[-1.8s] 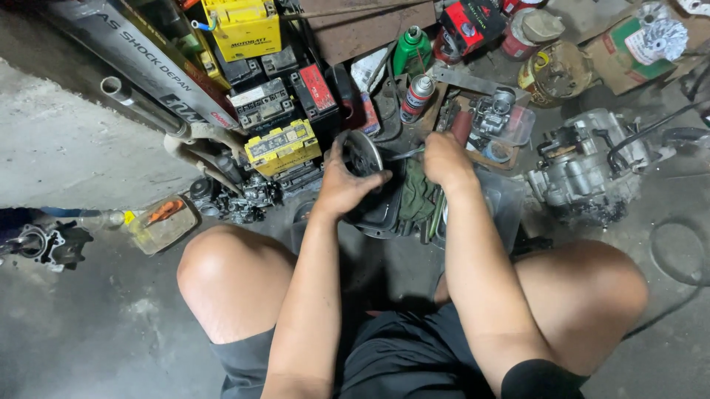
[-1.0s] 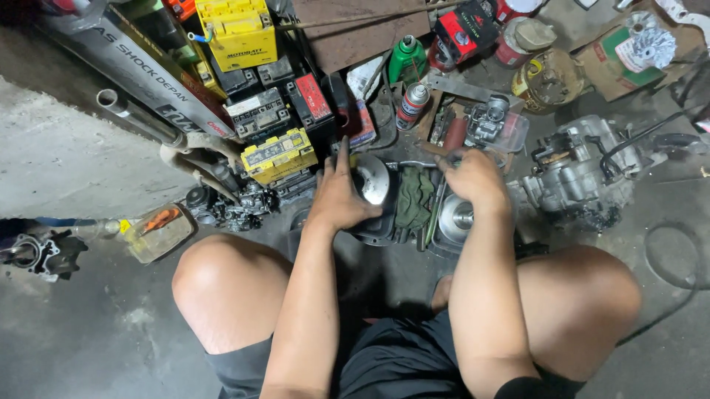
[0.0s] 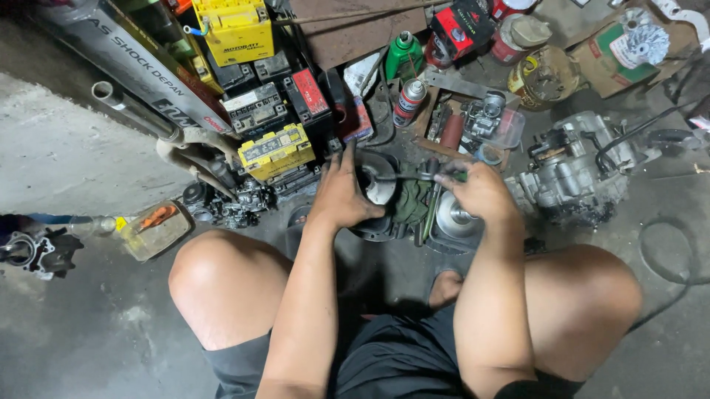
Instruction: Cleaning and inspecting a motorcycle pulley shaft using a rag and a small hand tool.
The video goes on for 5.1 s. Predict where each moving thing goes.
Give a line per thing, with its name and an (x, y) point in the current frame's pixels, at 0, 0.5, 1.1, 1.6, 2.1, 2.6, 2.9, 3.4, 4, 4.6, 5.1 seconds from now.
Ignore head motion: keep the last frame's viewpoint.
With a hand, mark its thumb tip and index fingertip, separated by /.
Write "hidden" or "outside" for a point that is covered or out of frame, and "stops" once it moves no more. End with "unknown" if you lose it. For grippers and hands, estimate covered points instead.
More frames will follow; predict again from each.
round metal pulley with shaft: (374, 180) (374, 180) (387, 187) (382, 178) (369, 174) (388, 182) (382, 183) (353, 175) (346, 169) (349, 169) (353, 167)
small green-handled brush: (419, 177) (422, 173) (422, 167) (428, 163) (403, 171) (422, 158) (419, 162) (409, 165) (423, 154) (396, 186) (401, 179)
left hand: (384, 212)/(350, 140) (385, 215)/(356, 140) (394, 224)/(371, 141) (401, 212)/(362, 140) (401, 173)/(366, 159) (369, 157)/(365, 161) (362, 168)/(364, 168) (338, 164)/(337, 167) (331, 160)/(333, 162) (329, 153)/(334, 151) (329, 150)/(335, 149)
right hand: (439, 189)/(441, 183) (443, 186)/(445, 182) (442, 180)/(443, 175) (432, 166)/(436, 171) (384, 196)/(401, 183) (415, 173)/(416, 173) (417, 173)/(420, 173) (421, 167)/(436, 170) (428, 162)/(440, 166) (417, 182)/(418, 180) (419, 174)/(426, 172)

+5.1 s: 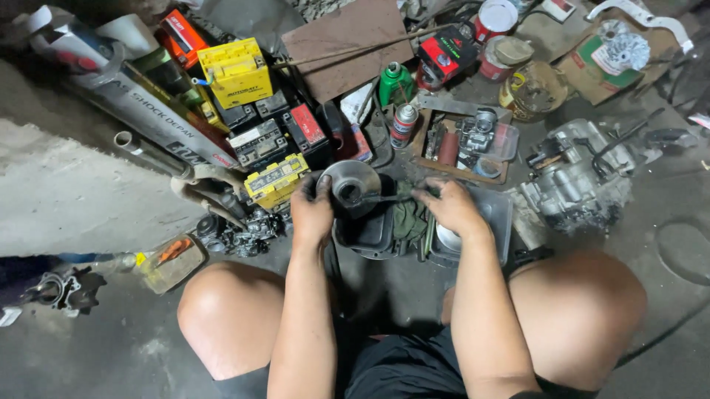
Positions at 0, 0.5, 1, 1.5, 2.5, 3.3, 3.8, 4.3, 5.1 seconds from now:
round metal pulley with shaft: (349, 190) (361, 186) (370, 184) (364, 180) (343, 177) (366, 183) (369, 181) (363, 182) (367, 186)
small green-handled brush: (397, 197) (395, 193) (398, 198) (397, 206) (396, 189) (387, 193) (393, 200) (398, 206) (404, 182)
left hand: (326, 175)/(331, 174) (335, 175)/(340, 174) (345, 176)/(348, 176) (338, 175)/(341, 173) (320, 174)/(321, 171) (345, 175)/(347, 177) stops
right hand: (413, 191)/(421, 189) (409, 189)/(411, 190) (411, 195)/(414, 193) (415, 197)/(420, 194) (402, 193)/(410, 189) (400, 189)/(409, 186) (401, 195)/(408, 192) (411, 198)/(417, 194) (421, 180)/(431, 177)

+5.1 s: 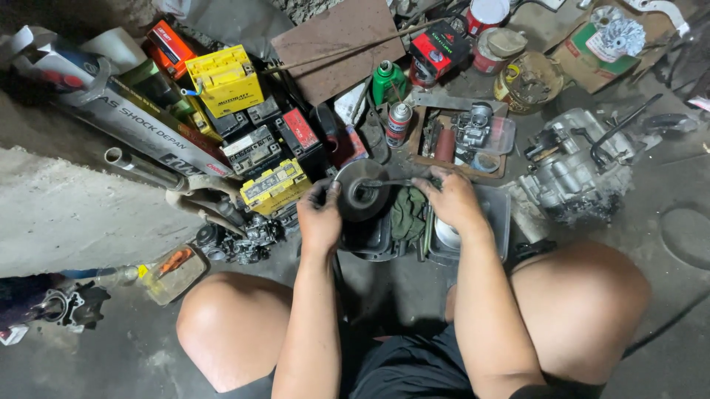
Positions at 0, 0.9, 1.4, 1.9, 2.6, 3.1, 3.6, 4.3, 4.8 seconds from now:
round metal pulley with shaft: (362, 190) (362, 188) (332, 189) (342, 198) (347, 201) (347, 196) (345, 190) (366, 195) (358, 203)
small green-handled brush: (399, 183) (376, 184) (394, 189) (390, 179) (392, 195) (388, 202) (383, 208) (399, 181) (380, 193)
left hand: (337, 182)/(341, 179) (342, 182)/(345, 184) (313, 181)/(317, 184) (321, 180)/(328, 183) (317, 181)/(326, 183) (313, 179)/(320, 180) (312, 178)/(319, 177) (342, 181)/(343, 180) (375, 177)/(347, 180)
right hand: (415, 181)/(426, 177) (391, 189)/(391, 181) (408, 192)/(411, 197) (406, 181)/(420, 187) (410, 196)/(406, 192) (400, 200)/(400, 200) (396, 206)/(399, 205) (392, 192)/(401, 187) (377, 206)/(390, 194)

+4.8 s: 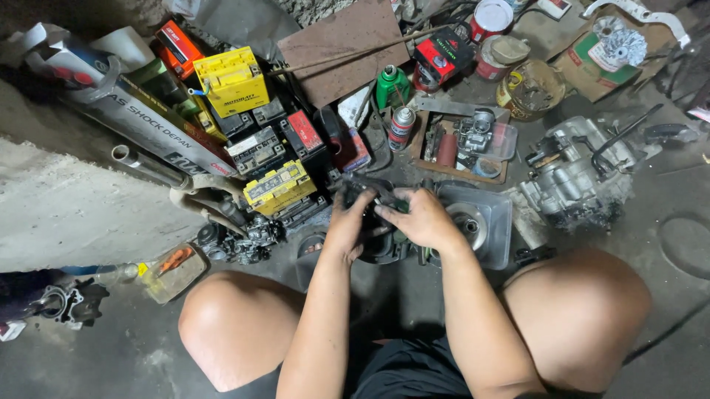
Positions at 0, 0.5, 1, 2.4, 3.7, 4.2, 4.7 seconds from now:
round metal pulley with shaft: (362, 206) (344, 196) (335, 194) (361, 207) (336, 197) (340, 197) (352, 199)
small green-handled brush: (384, 196) (383, 200) (398, 193) (404, 190) (392, 207) (386, 218) (388, 212)
left hand: (380, 180)/(351, 183) (317, 177)/(351, 174) (299, 180)/(329, 170) (330, 182)/(364, 182) (299, 189)/(328, 173) (307, 184)/(340, 169) (322, 188)/(349, 175)
right hand: (381, 209)/(393, 198) (402, 195)/(403, 199) (418, 194)/(432, 194) (402, 185)/(410, 181) (410, 204)/(420, 201) (402, 214)/(411, 206) (407, 204)/(411, 202)

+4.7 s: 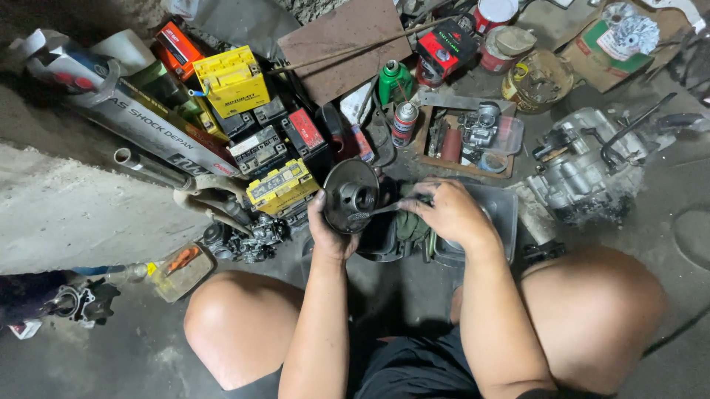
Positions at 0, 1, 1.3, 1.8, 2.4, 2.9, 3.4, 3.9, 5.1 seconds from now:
round metal pulley with shaft: (352, 196) (352, 196) (348, 197) (343, 194) (339, 194) (335, 195) (333, 194) (332, 191) (348, 198)
small green-handled brush: (389, 208) (389, 217) (392, 214) (404, 190) (402, 189) (388, 184) (387, 187) (379, 203) (389, 210)
left hand: (321, 186)/(348, 171) (326, 191)/(351, 173) (318, 187)/(348, 169) (315, 185)/(342, 177) (316, 184)/(340, 175) (305, 183)/(332, 175) (303, 185)/(332, 177) (290, 185)/(318, 168) (314, 186)/(342, 173)
right hand: (408, 200)/(413, 198) (403, 208)/(409, 205) (405, 204)/(414, 200) (420, 186)/(426, 186) (420, 186)/(431, 189) (393, 184)/(399, 178) (398, 194)/(409, 192) (391, 195)/(397, 197) (400, 201)/(407, 199)

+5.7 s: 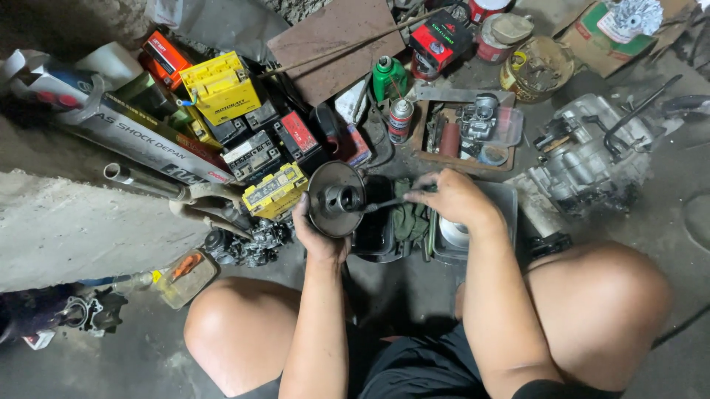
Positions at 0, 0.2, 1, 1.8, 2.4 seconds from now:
round metal pulley with shaft: (337, 199) (339, 200) (361, 206) (355, 211) (364, 217)
small green-handled brush: (396, 201) (403, 184) (401, 181) (405, 181) (400, 192)
left hand: (300, 190)/(325, 177) (302, 189)/(329, 176) (323, 178)/(366, 179) (331, 181)/(367, 186) (338, 185)/(373, 192)
right hand: (408, 198)/(416, 196) (410, 180)/(418, 179) (391, 180)/(397, 177) (417, 177)/(421, 175) (398, 186)/(404, 181)

